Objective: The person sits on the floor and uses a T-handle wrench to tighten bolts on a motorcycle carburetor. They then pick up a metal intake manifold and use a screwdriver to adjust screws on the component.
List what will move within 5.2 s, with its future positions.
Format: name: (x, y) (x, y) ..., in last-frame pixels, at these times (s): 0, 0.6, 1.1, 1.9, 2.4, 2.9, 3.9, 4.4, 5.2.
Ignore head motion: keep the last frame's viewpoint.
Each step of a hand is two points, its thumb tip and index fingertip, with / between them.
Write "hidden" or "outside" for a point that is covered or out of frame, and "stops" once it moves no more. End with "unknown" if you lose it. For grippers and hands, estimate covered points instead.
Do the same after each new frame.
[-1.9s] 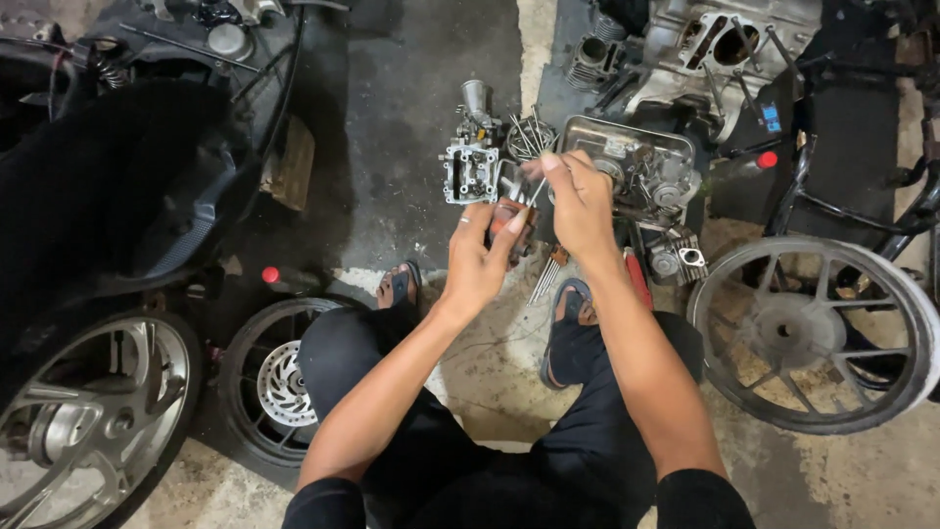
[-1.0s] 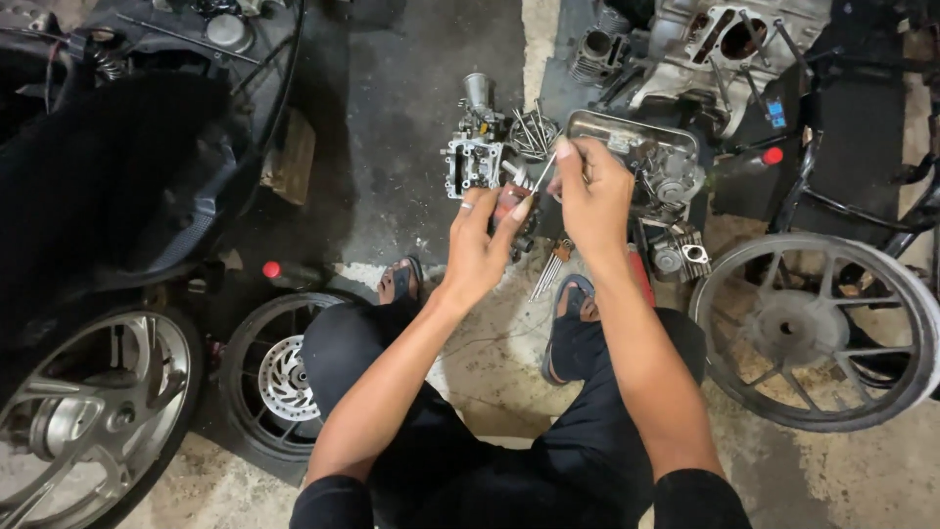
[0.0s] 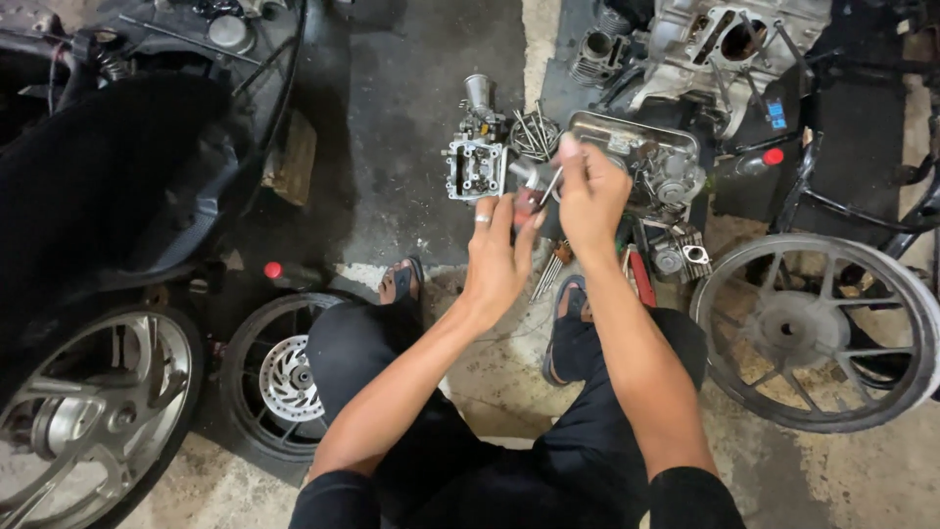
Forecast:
hex key set in red holder: (524, 203) (534, 206) (522, 202) (532, 213) (525, 211) (516, 240) (504, 251) (504, 213) (516, 215)
long silver hex key: (552, 184) (606, 163) (584, 177) (569, 180) (569, 166) (564, 172) (553, 184) (539, 199) (559, 179)
long silver hex key: hidden (525, 164) (508, 158) (521, 166) hidden hidden hidden hidden (507, 180)
left hand: (538, 218)/(521, 203) (522, 196)/(531, 204) (514, 202)/(529, 195) (523, 208)/(532, 211) (522, 197)/(524, 201) (524, 197)/(536, 220) (511, 205)/(525, 226) (518, 222)/(499, 228) (531, 221)/(518, 229)
right hand: (564, 140)/(551, 165) (675, 118)/(634, 130) (656, 141)/(616, 149) (594, 139)/(568, 170) (602, 113)/(591, 137) (603, 123)/(587, 152) (583, 142)/(570, 170) (547, 169)/(563, 196) (587, 143)/(568, 164)

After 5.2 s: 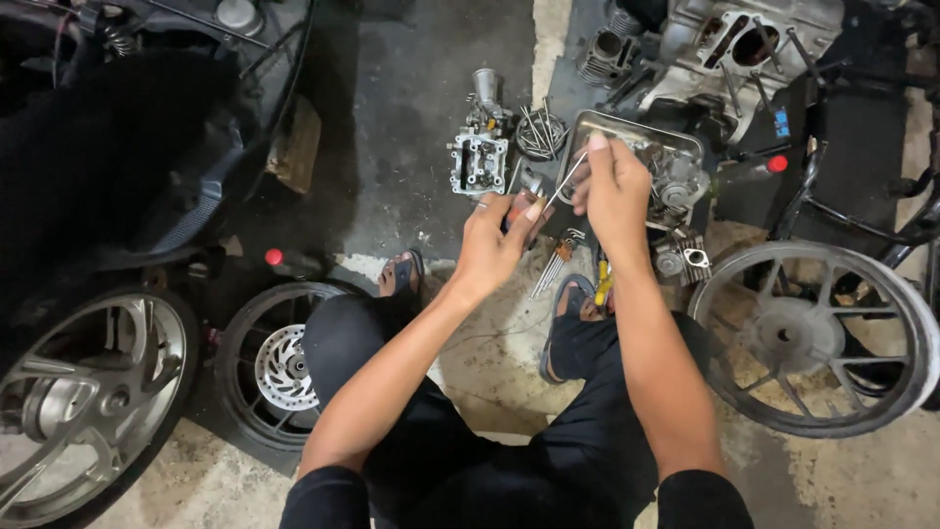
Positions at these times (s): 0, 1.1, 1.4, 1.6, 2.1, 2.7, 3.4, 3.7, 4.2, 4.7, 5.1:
hex key set in red holder: (523, 210) (528, 227) (521, 207) (519, 206) (525, 201) (524, 237) (522, 213) (519, 203) (524, 199) (531, 243) (521, 248)
long silver hex key: (568, 176) (568, 177) (562, 187) (556, 184) (567, 175) (565, 176) (559, 187) (553, 191) (567, 175) (573, 181) (555, 190)
left hand: (538, 217)/(524, 225) (526, 194)/(527, 201) (531, 211)/(516, 215) (529, 213)/(509, 204) (538, 209)/(520, 198) (531, 196)/(541, 210) (533, 204)/(518, 219) (535, 215)/(513, 211) (536, 207)/(517, 196) (541, 199)/(547, 225) (534, 206)/(536, 229)
right hand: (599, 141)/(578, 162) (589, 144)/(593, 171) (578, 150)/(589, 193) (571, 156)/(585, 189) (591, 141)/(573, 173) (594, 138)/(565, 156) (579, 160)/(583, 180) (565, 165)/(577, 191) (596, 143)/(567, 167) (607, 139)/(576, 161) (565, 152)/(556, 179)

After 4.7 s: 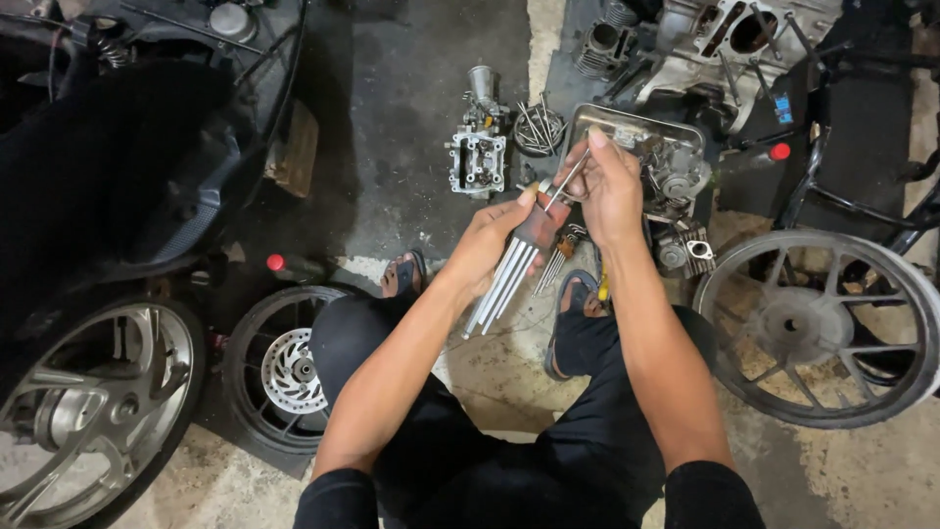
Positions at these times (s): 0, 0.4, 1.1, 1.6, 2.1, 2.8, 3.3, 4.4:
hex key set in red holder: (527, 241) (518, 246) (530, 208) (524, 214) (531, 237) (529, 204) (540, 235) (543, 214)
long silver hex key: (568, 176) (551, 186) (565, 174) (560, 175) (564, 181) (562, 189) (578, 172) (565, 208)
left hand: (535, 196)/(542, 222) (530, 203)/(533, 226) (540, 208)/(525, 219) (527, 205)/(521, 212) (537, 205)/(545, 214) (537, 219)/(523, 206) (535, 203)/(544, 204) (556, 229)/(537, 210)
right hand: (601, 133)/(570, 156) (560, 148)/(552, 175) (586, 129)/(568, 156) (583, 137)/(562, 160) (580, 134)/(556, 159) (584, 144)/(559, 174) (613, 138)/(572, 158) (595, 144)/(572, 176)

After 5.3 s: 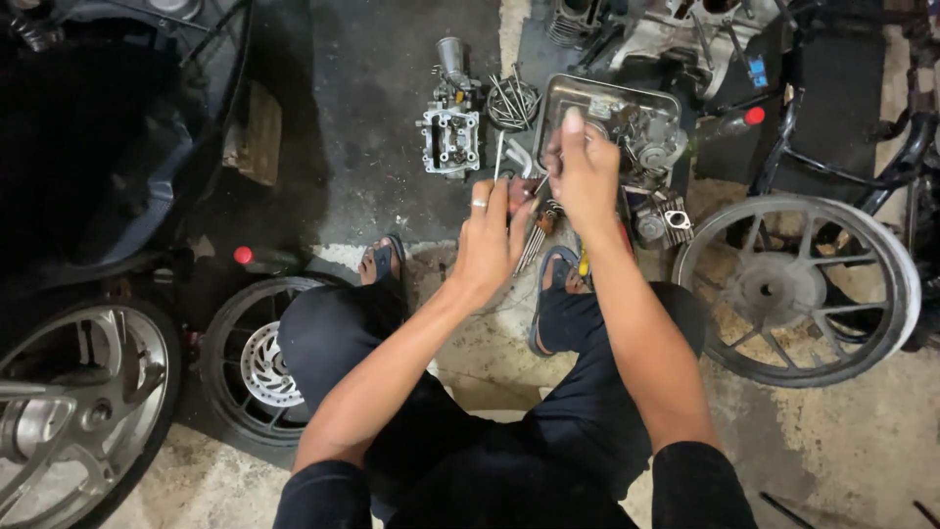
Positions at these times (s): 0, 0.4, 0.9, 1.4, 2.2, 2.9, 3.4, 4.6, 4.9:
hex key set in red holder: (520, 191) (531, 236) (520, 211) (530, 231) (529, 240) (532, 237) (528, 237) (521, 189) (500, 185)
long silver hex key: (542, 182) (560, 189) (555, 158) (560, 175) (561, 186) (568, 176) (566, 172) (599, 147) (569, 135)
left hand: (532, 208)/(514, 183) (529, 202)/(541, 217) (523, 199)/(518, 199) (527, 195)/(538, 203) (534, 203)/(548, 199) (549, 201)/(545, 210) (537, 195)/(548, 206) (534, 219)/(517, 192) (516, 193)/(498, 189)
right hand: (578, 117)/(553, 150) (609, 117)/(579, 152) (582, 117)/(557, 130) (591, 122)/(562, 139) (619, 116)/(585, 141) (616, 103)/(586, 131) (625, 102)/(591, 124) (675, 83)/(646, 101) (644, 76)/(605, 93)

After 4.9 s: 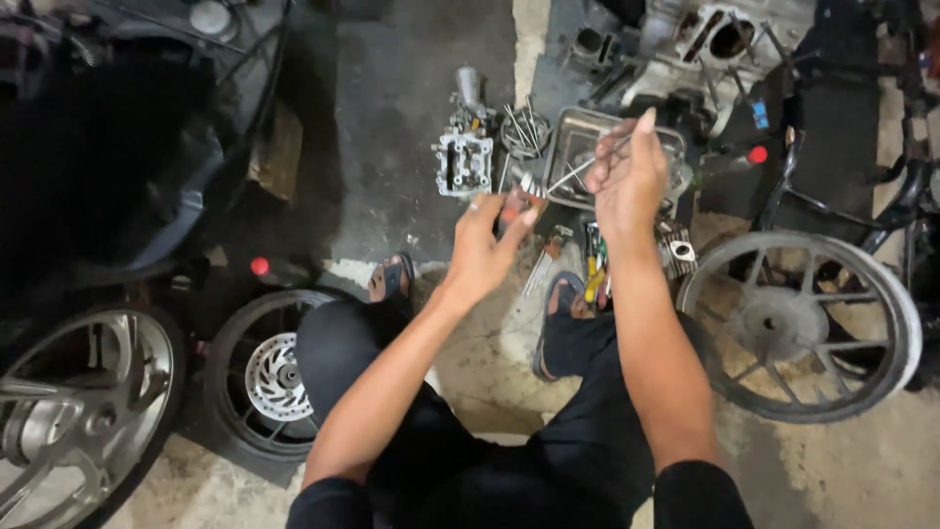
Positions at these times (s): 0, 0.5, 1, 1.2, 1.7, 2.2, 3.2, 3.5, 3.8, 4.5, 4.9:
hex key set in red holder: (517, 210) (515, 221) (520, 220) (520, 222) (532, 236) (532, 250) (501, 220) (490, 202) (513, 210) (559, 261) (545, 263)
long silver hex key: (585, 166) (583, 164) (585, 172) (582, 182) (577, 197) (574, 198) (521, 181) hidden hidden hidden hidden
long silver hex key: (504, 173) (508, 180) (513, 179) (515, 176) (529, 185) hidden hidden hidden hidden (504, 208) (494, 216)
left hand: (532, 218)/(515, 214) (528, 220)/(520, 219) (533, 226)/(525, 211) (538, 230)/(528, 208) (551, 246)/(543, 220) (546, 245)/(543, 241) (504, 187)/(505, 196) (519, 203)/(497, 186) (526, 216)/(491, 188) (505, 239)/(503, 236) (488, 253)/(497, 246)
right hand: (657, 115)/(620, 128) (651, 127)/(609, 133) (636, 137)/(616, 134) (637, 145)/(612, 146) (632, 158)/(603, 166) (609, 157)/(582, 181) (532, 184)/(530, 168) (477, 255)/(500, 191) (496, 236)/(511, 211) (540, 269)/(553, 267) (533, 268)/(557, 262)

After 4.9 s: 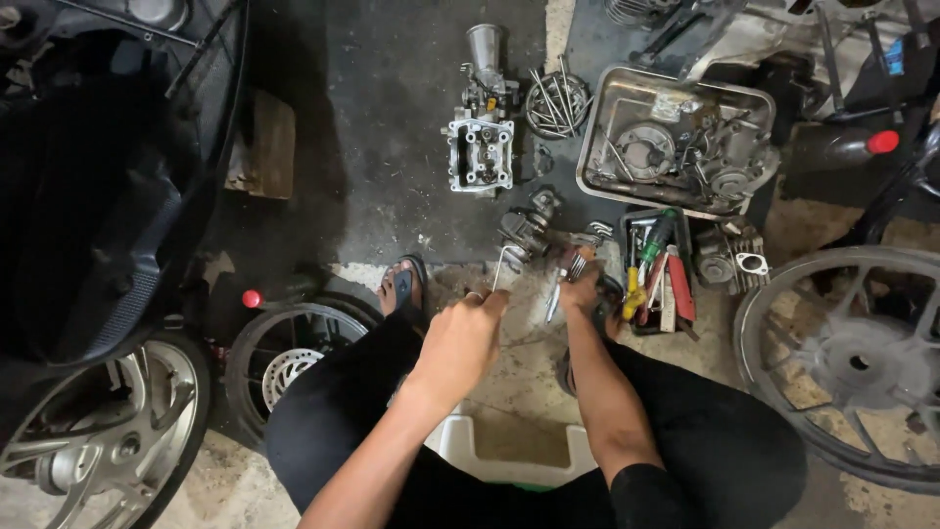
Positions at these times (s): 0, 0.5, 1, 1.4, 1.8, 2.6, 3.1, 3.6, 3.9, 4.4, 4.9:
long silver hex key: (498, 270) (491, 279) (480, 283) (424, 264) (353, 239) (529, 209) (609, 195) (571, 239) (547, 267) (505, 317) hidden
carburetor with intake manifold: (527, 229) (519, 231) (509, 229) (474, 249) (417, 428) outside (462, 524) (359, 504) (356, 520) outside outside
left hand: (489, 319)/(502, 308) (500, 332)/(497, 313) (493, 335)/(481, 329) (469, 280)/(455, 267) (444, 299)/(404, 239) (491, 412)/(464, 279) (509, 436)/(519, 313) (501, 352)/(447, 247) (492, 375)/(420, 259) (369, 464)/(329, 295) (374, 419)/(346, 269)
right hand: (557, 276)/(586, 267) (527, 236)/(547, 239) (530, 231)/(547, 230) (512, 209)/(522, 204) (518, 219)/(546, 172) (512, 313)/(500, 254) (594, 200)/(594, 180) (511, 258)/(518, 219) (477, 242)/(483, 222) (430, 241)/(430, 231) (415, 235)/(412, 227)

